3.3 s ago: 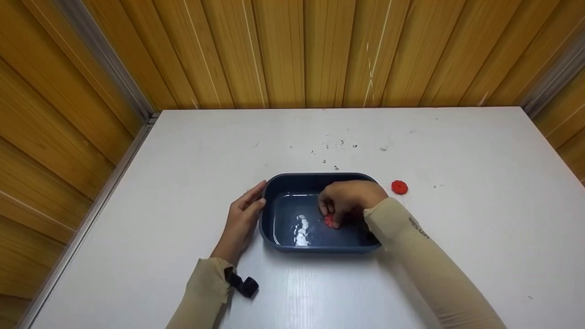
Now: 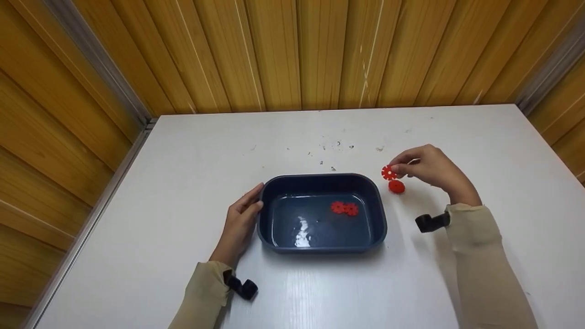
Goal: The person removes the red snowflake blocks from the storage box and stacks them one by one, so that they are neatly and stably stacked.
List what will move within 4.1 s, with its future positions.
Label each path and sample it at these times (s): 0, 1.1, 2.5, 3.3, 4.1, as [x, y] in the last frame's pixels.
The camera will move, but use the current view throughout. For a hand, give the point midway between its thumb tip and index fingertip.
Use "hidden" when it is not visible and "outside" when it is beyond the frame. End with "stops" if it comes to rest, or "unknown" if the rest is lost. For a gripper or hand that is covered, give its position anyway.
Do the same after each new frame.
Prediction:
red snowflake block: [389, 173] [398, 183] stops
right hand: [396, 172] [407, 181] [407, 183] [408, 182] [397, 174]

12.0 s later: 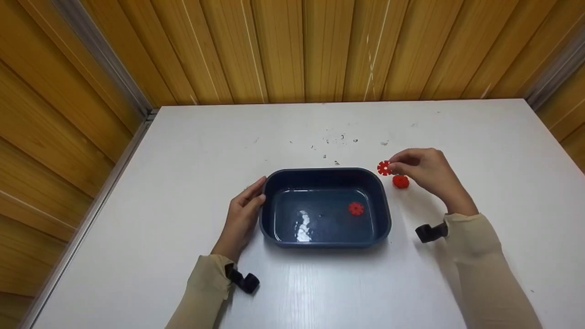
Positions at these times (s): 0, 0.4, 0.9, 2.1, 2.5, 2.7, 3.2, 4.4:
red snowflake block: [385, 168] [394, 169] [402, 173] [402, 179] stops
right hand: [393, 169] [404, 170] [412, 173] [412, 177] [412, 178] [412, 177] [414, 179] [404, 168]

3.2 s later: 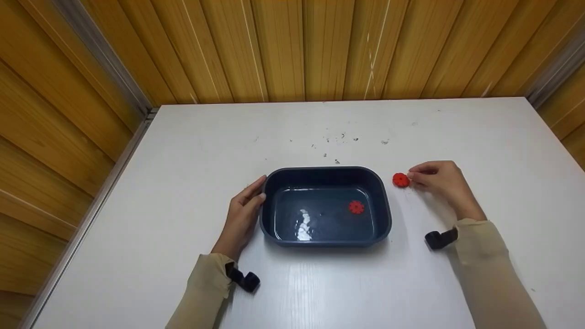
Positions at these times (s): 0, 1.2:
right hand: [415, 177] [404, 166]

